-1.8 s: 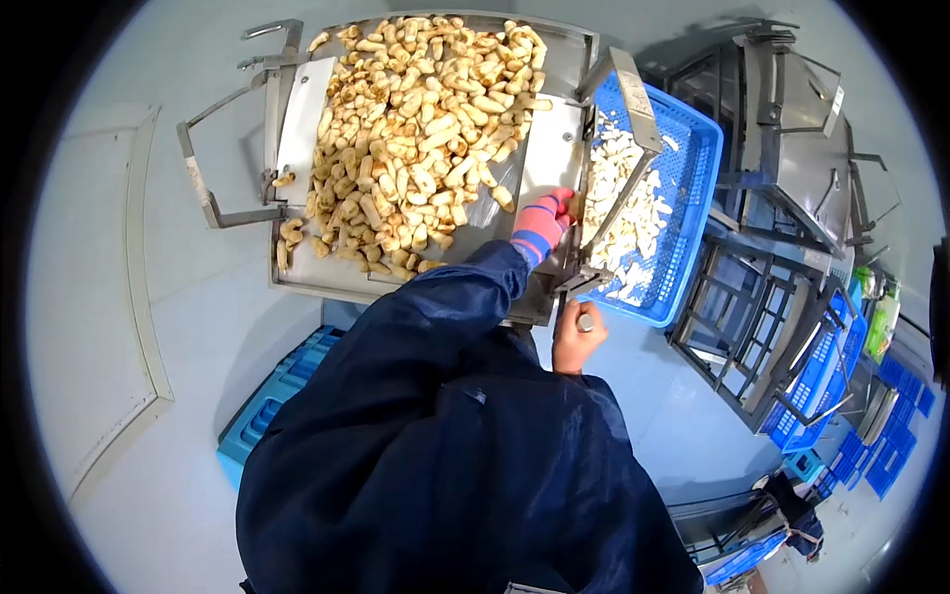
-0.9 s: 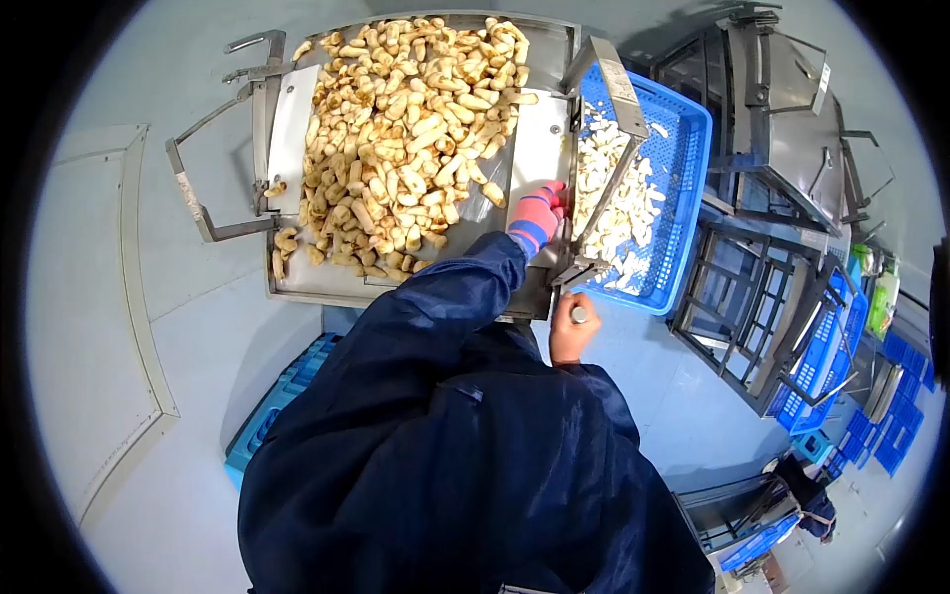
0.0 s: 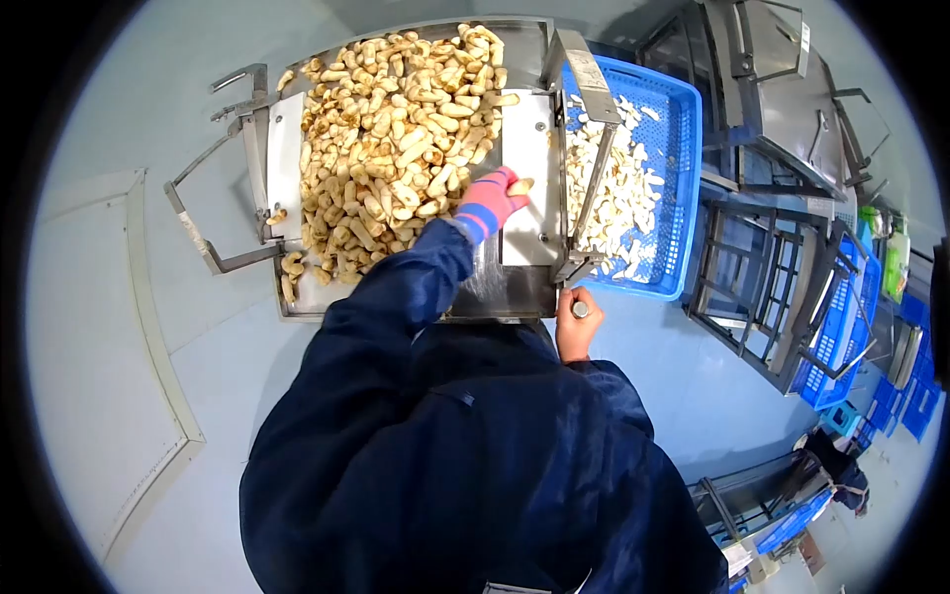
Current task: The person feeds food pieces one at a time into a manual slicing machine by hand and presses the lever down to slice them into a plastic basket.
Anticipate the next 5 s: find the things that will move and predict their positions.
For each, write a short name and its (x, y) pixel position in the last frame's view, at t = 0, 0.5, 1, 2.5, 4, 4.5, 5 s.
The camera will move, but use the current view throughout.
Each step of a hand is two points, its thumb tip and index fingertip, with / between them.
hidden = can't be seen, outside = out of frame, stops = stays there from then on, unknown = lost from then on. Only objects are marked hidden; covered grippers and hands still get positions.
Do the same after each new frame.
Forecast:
pale yellow root piece: (520, 187) (550, 194) (556, 193) hidden hidden hidden hidden
left hand: (526, 198)/(516, 183) (548, 204)/(546, 188) (554, 205)/(553, 187) (536, 180)/(531, 163) (554, 201)/(553, 187) (555, 199)/(553, 188) (580, 192)/(580, 190)

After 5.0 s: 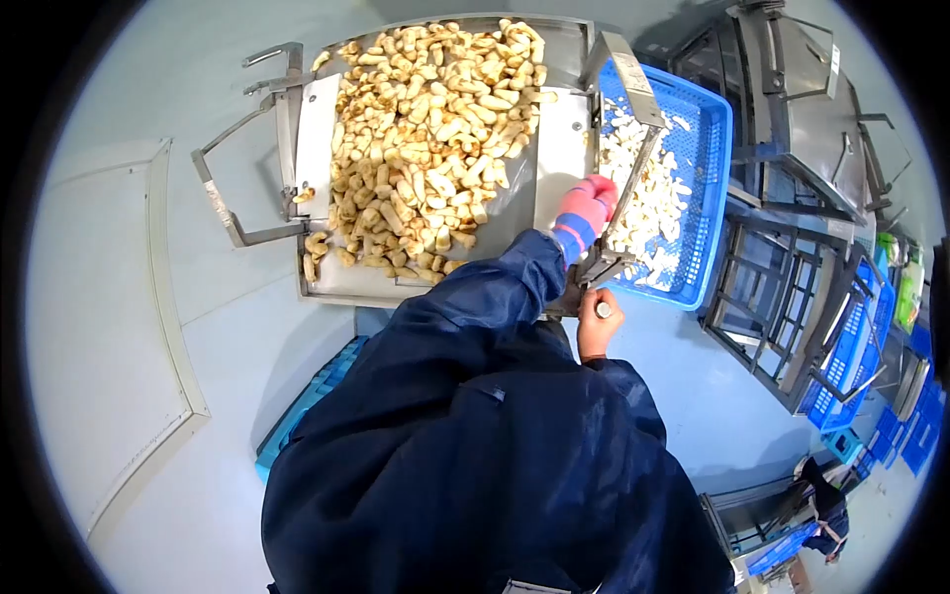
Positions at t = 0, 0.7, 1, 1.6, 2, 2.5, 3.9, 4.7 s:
pale yellow root piece: hidden (545, 177) (586, 189) (588, 187) (592, 189) (594, 185) hidden hidden
pale yellow root piece: hidden hidden hidden hidden hidden hidden (576, 175) (590, 195)
left hand: (614, 193)/(614, 192) (548, 185)/(541, 168) (582, 198)/(580, 179) (584, 190)/(584, 179) (588, 188)/(590, 180) (587, 188)/(586, 181) (576, 183)/(572, 168) (582, 204)/(586, 188)

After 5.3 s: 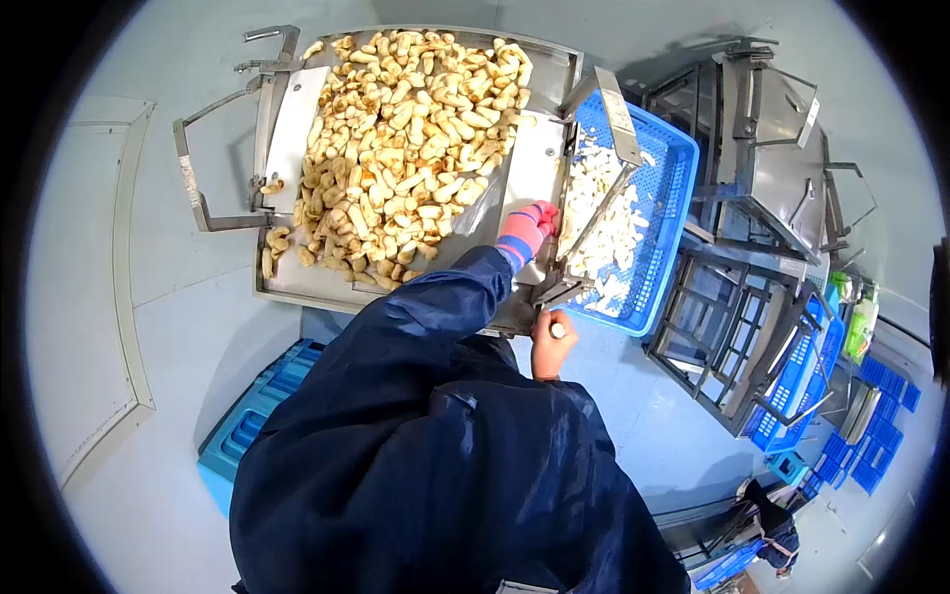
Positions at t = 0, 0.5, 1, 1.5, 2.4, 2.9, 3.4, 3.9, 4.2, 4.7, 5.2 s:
left hand: (546, 226)/(554, 213) (549, 225)/(553, 211) (523, 208)/(516, 188) (552, 219)/(549, 204) (551, 223)/(551, 220) (546, 225)/(550, 221) (547, 228)/(549, 222) (543, 227)/(547, 222) (542, 224)/(544, 219) (540, 207)/(529, 187) (545, 227)/(550, 214)

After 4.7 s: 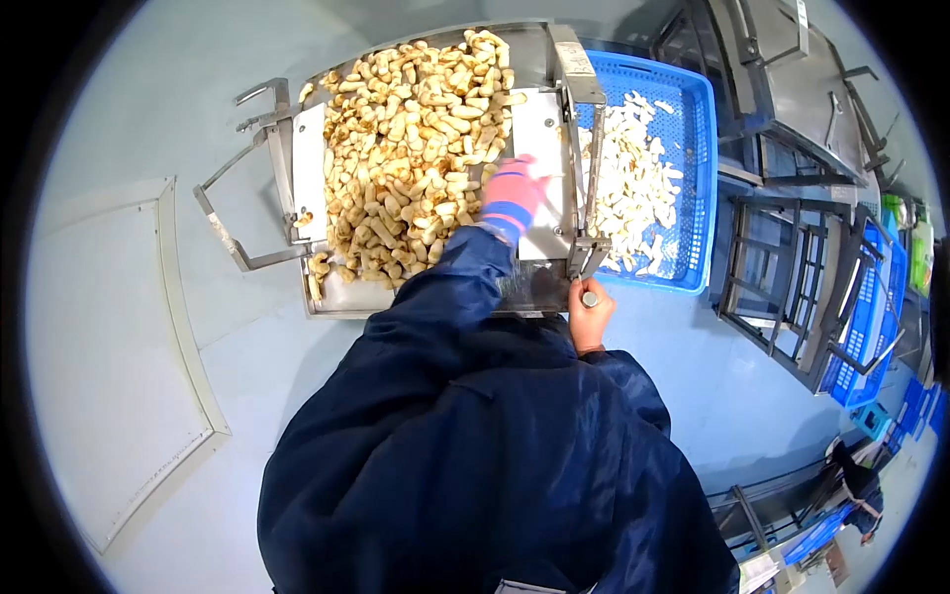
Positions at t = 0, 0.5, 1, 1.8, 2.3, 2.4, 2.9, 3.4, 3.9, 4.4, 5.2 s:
metal slicer lever with handle: (589, 298) (595, 294) (606, 279) (610, 271) (609, 273) (607, 281) (591, 299) (595, 296) (597, 294) (593, 298) (598, 292)
pale yellow root piece: hidden (558, 192) (566, 193) (558, 196) (549, 196) (549, 192) (534, 175) (571, 206) (569, 207) (570, 196) (569, 189)
left hand: (546, 178)/(530, 162) (560, 197)/(562, 184) (562, 203)/(563, 185) (559, 214)/(562, 201) (548, 210)/(551, 195) (549, 199)/(546, 188) (537, 180)/(538, 165) (567, 214)/(564, 191) (557, 221)/(560, 199) (566, 199)/(565, 184) (563, 199)/(565, 188)
right hand: (575, 279)/(579, 293) (578, 276)/(582, 291) (582, 264)/(587, 281) (582, 256)/(586, 276) (582, 259)/(587, 278) (581, 266)/(585, 284) (573, 280)/(576, 293) (579, 276)/(582, 293) stops

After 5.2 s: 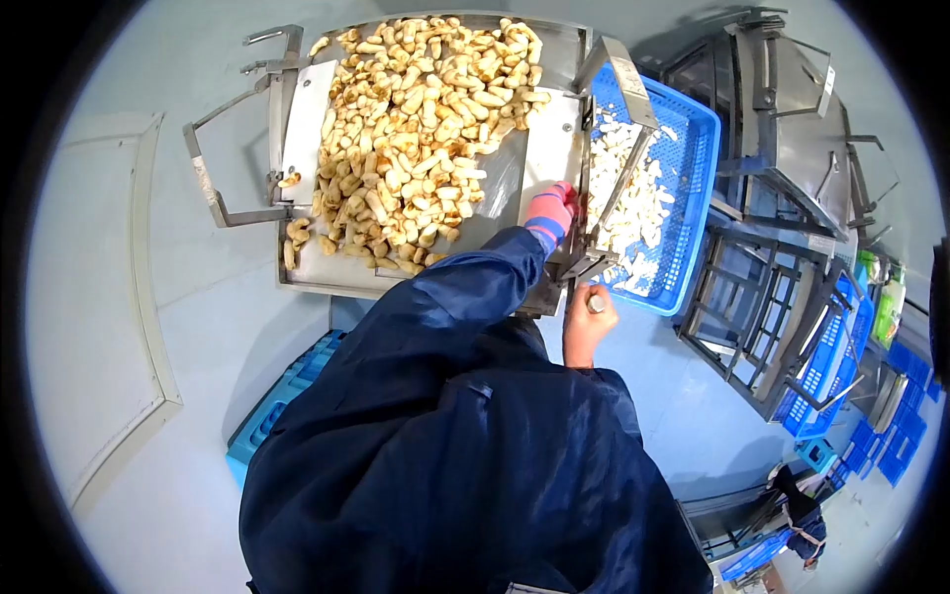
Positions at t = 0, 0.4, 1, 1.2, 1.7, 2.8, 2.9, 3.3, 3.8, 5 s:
pale yellow root piece: hidden hidden (565, 148) (565, 183) (571, 203) (578, 194) (576, 196) hidden hidden hidden
left hand: (566, 205)/(570, 194) (591, 195)/(593, 188) (570, 158)/(573, 143) (562, 191)/(566, 181) (568, 211)/(566, 206) (571, 203)/(574, 188) (567, 202)/(571, 189) (576, 195)/(574, 187) (477, 169)/(477, 146) (571, 209)/(571, 189)

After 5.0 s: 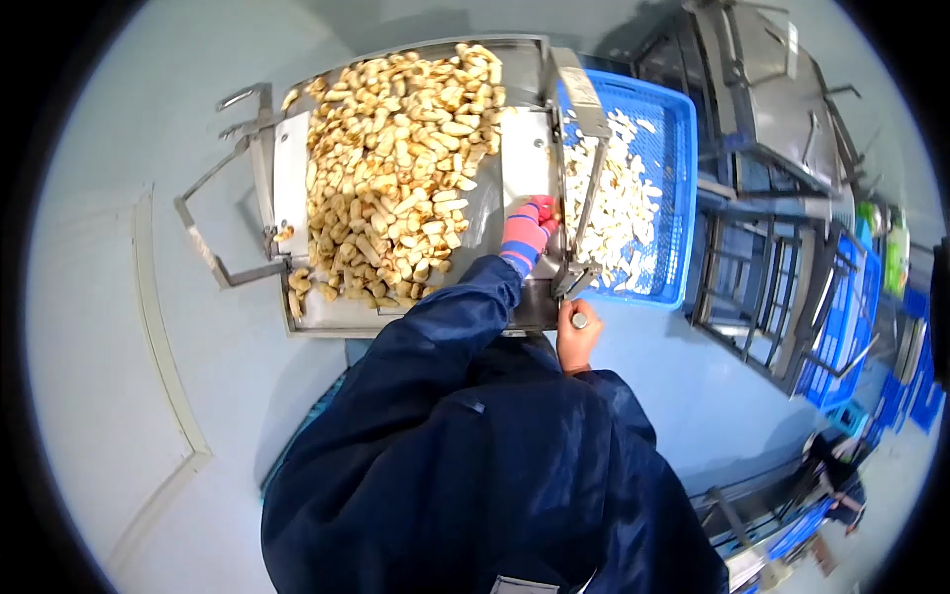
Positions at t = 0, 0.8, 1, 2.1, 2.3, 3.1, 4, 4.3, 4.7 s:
left hand: (554, 223)/(551, 204) (552, 216)/(555, 199) (550, 213)/(551, 198) (552, 207)/(551, 193) (549, 214)/(549, 200) (552, 218)/(553, 200) (552, 211)/(552, 203) (578, 198)/(579, 191) (489, 166)/(476, 145)

